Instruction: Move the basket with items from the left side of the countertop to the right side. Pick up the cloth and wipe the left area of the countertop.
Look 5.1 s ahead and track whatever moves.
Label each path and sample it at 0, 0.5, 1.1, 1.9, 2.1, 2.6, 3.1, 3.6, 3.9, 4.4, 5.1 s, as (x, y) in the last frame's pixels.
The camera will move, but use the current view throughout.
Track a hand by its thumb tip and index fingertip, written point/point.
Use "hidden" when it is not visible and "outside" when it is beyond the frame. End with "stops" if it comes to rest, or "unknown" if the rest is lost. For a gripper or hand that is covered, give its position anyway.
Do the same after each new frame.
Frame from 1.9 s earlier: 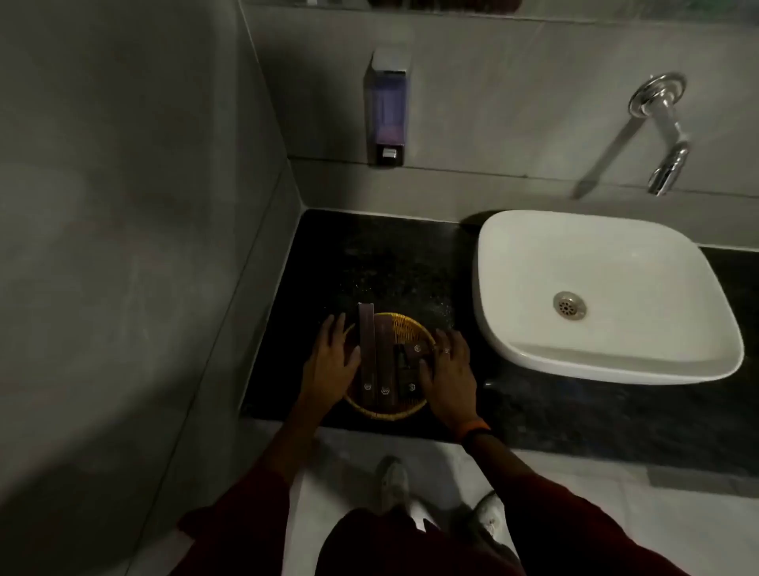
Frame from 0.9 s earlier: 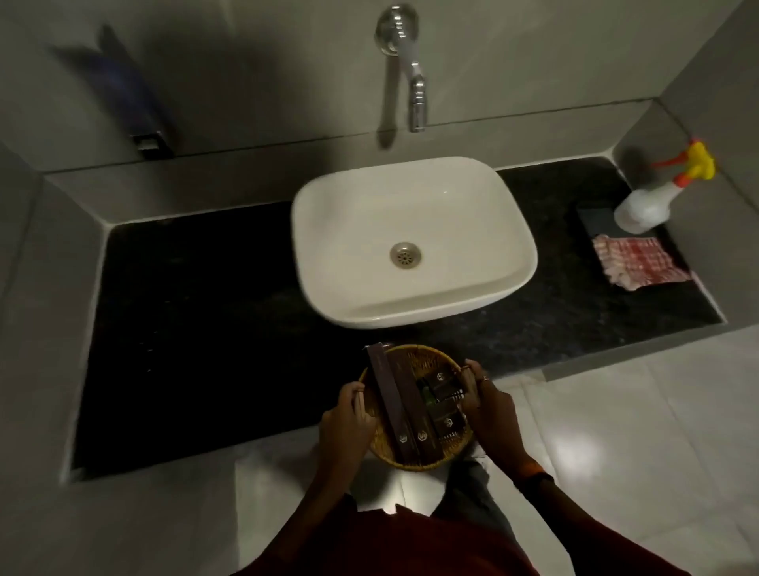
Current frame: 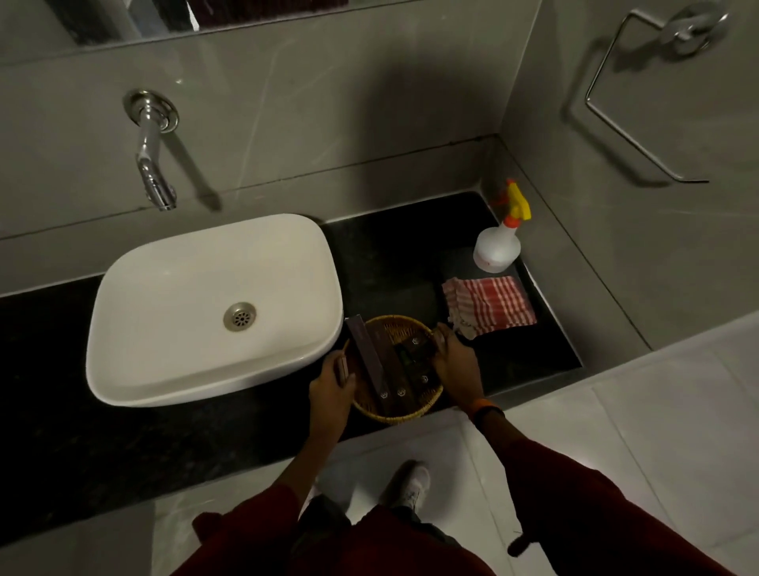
red and white checked cloth: (487, 305) (487, 305) (483, 299) (186, 356) (54, 433) (102, 453) (125, 404) (69, 357) (56, 363) (79, 362) outside
left hand: (354, 378)/(341, 356) (448, 320)/(446, 303) (472, 327)/(472, 298) (142, 369)/(144, 345) (8, 445)/(15, 429) (46, 486)/(61, 449) (55, 469)/(49, 436) (59, 469)/(51, 436) (31, 454)/(33, 425) (69, 366)/(80, 340) outside
right hand: (438, 346)/(440, 324) (482, 306)/(492, 290) (498, 292)/(491, 297) (184, 354)/(173, 340) (41, 429)/(36, 417) (96, 449)/(117, 435) (68, 413)/(117, 383) (22, 391)/(38, 356) (38, 384)/(56, 348) (86, 413)/(112, 376) (83, 412)/(113, 377)

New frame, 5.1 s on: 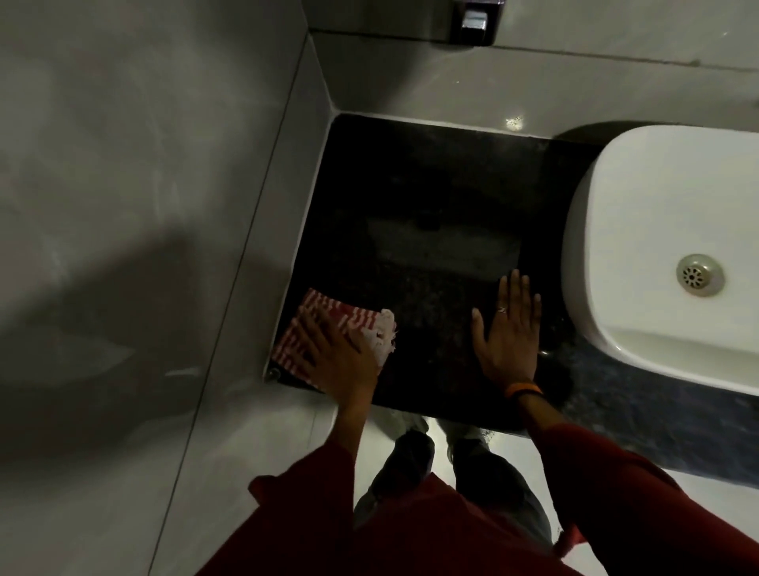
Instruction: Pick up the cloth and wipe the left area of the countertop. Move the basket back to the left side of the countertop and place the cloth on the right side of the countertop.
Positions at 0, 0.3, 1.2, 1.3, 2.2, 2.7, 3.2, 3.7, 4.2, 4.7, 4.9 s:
round wicker basket with brown toiletry boxes: outside outside outside outside outside outside outside outside outside (489, 398) (439, 363)
red and white checked cloth: (334, 341) (344, 359) (423, 380) (442, 388) (444, 268) (445, 250) stops
left hand: (349, 329)/(318, 316) (359, 343)/(326, 333) (350, 307)/(346, 272) (357, 311)/(351, 275) (404, 247)/(405, 243) (462, 298)/(460, 261) (757, 469)/(757, 420) outside outside (433, 389)/(446, 356) (380, 359)/(391, 317)
right hand: (479, 310)/(510, 282) (477, 312)/(507, 282) (424, 416)/(398, 399) (444, 421)/(421, 405) (485, 265)/(484, 252) (481, 310)/(494, 275) outside outside outside (562, 417)/(585, 384) (501, 376)/(523, 347)

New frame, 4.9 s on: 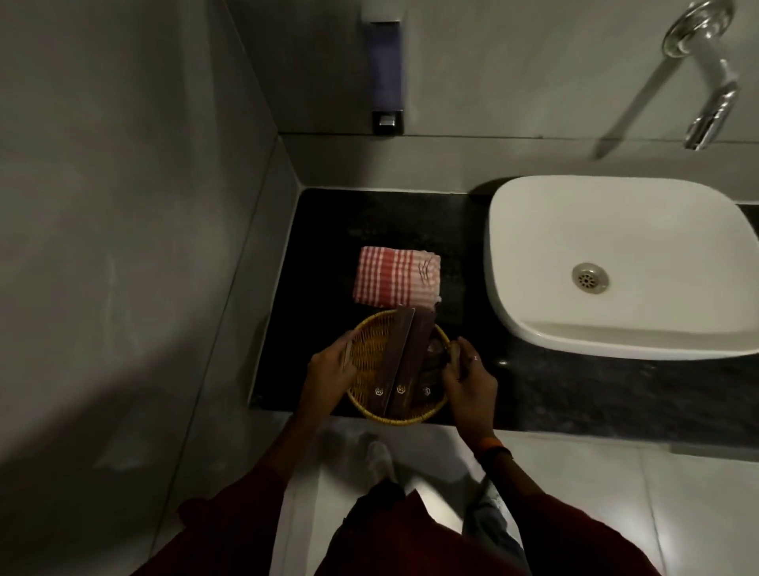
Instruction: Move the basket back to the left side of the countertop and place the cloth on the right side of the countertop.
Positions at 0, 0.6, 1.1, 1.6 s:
round wicker basket with brown toiletry boxes: (400, 366) (389, 349) stops
red and white checked cloth: (397, 278) (397, 278) (402, 257) (568, 246)
left hand: (349, 365)/(356, 329) (355, 283)/(349, 264) (377, 258)/(389, 248) (532, 248)/(549, 230)
right hand: (448, 366)/(462, 340) (438, 285)/(445, 278) (418, 248)/(434, 245) (607, 256)/(596, 243)

